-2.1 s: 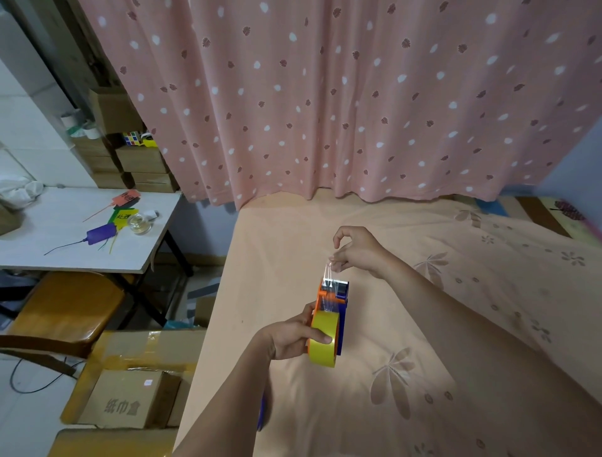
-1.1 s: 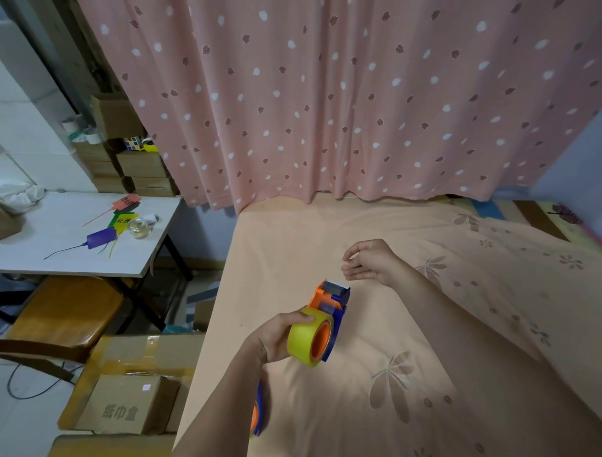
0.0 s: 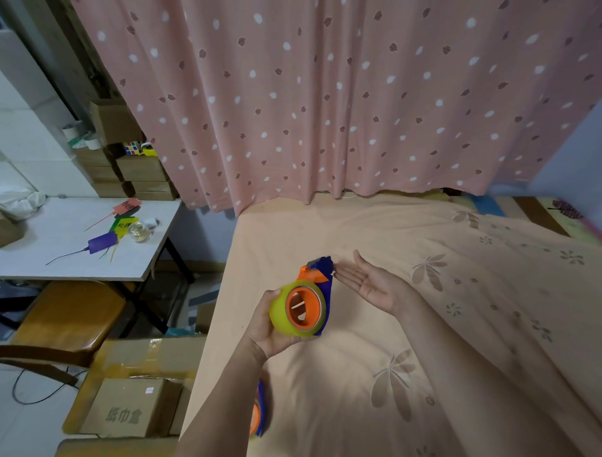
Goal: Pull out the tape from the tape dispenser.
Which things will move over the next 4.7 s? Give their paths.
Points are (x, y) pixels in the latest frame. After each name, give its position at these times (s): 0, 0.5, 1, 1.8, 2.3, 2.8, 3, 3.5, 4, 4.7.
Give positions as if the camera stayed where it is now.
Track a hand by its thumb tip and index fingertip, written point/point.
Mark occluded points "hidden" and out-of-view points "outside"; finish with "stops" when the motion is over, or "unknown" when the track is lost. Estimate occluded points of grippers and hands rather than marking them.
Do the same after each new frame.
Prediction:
orange and blue tape dispenser with yellow roll: (306, 300) (309, 286) (291, 288) (316, 301) (326, 363) (331, 399) (330, 400) (331, 402) stops
left hand: (291, 291)/(313, 294) (293, 273)/(321, 281) (277, 277)/(317, 286) (310, 288)/(325, 292) (333, 350)/(336, 356) (334, 389)/(333, 394) (334, 396)/(334, 397) (336, 402)/(333, 403) (334, 402)/(331, 404) (275, 362)/(281, 374)
right hand: (350, 255)/(336, 264) (345, 255)/(344, 256) (340, 254)/(336, 258) (337, 299)/(326, 300) (333, 366)/(328, 367) (343, 391)/(327, 398) (339, 394)/(327, 405) (338, 400)/(334, 402) (330, 386)/(325, 382) (314, 360)/(316, 360)

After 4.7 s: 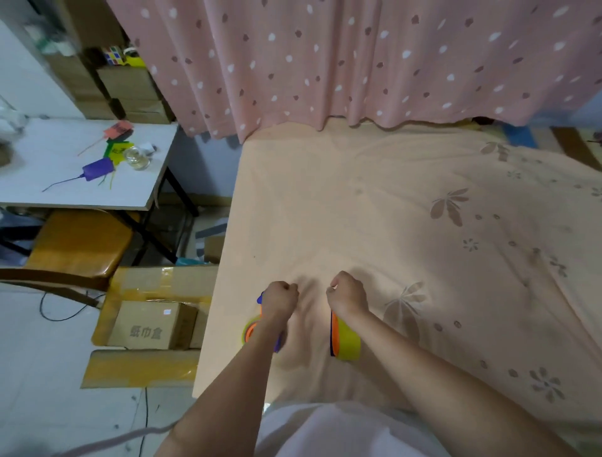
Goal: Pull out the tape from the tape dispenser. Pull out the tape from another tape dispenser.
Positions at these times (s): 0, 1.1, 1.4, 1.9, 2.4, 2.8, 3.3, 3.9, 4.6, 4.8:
orange and blue tape dispenser with yellow roll: (261, 327) (270, 283) (294, 258) (316, 249) (322, 247) (327, 247) (327, 240) (329, 233) (331, 237) (331, 239)
left hand: (292, 290)/(297, 301) (254, 282)/(262, 285) (297, 272)/(298, 253) (327, 264)/(314, 235) (342, 256)/(329, 235) (342, 245)/(333, 240) (339, 247)/(330, 231) (339, 253)/(333, 228) stops
right hand: (331, 289)/(332, 289) (279, 293)/(274, 289) (300, 268)/(291, 271) (313, 249)/(318, 239) (323, 244)/(319, 241) (333, 235)/(331, 232) (348, 208)/(346, 208) (351, 190)/(343, 189) (355, 192)/(343, 198) (343, 199)/(345, 197)

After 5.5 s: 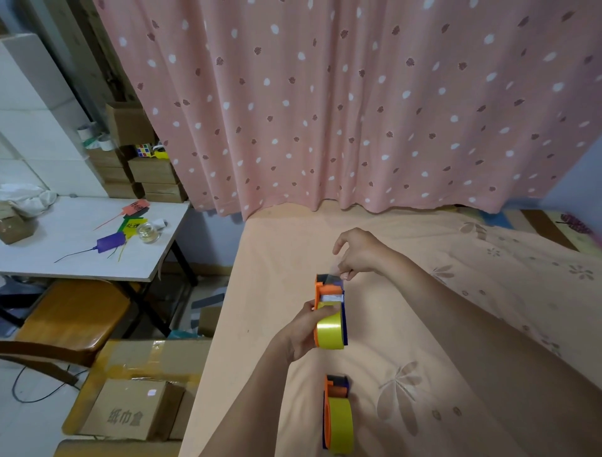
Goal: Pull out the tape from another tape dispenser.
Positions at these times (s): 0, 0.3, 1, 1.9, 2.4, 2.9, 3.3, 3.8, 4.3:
orange and blue tape dispenser with yellow roll: (330, 313) (323, 311) (328, 322) (318, 310) (318, 290) (305, 323) (282, 389) (284, 410) (286, 402)
left hand: (341, 309)/(332, 304) (333, 313)/(323, 302) (337, 341)/(327, 307) (311, 315)/(323, 307) (318, 289)/(326, 284) (309, 325)/(309, 316) (288, 385)/(289, 380) (288, 396)/(288, 403) (292, 389)/(292, 394)
right hand: (346, 268)/(339, 255) (341, 273)/(339, 260) (339, 259)/(335, 251) (341, 272)/(334, 269) (335, 259)/(316, 273) (305, 326)/(296, 316) (275, 386)/(272, 383) (277, 403)/(276, 411) (278, 400)/(279, 408)

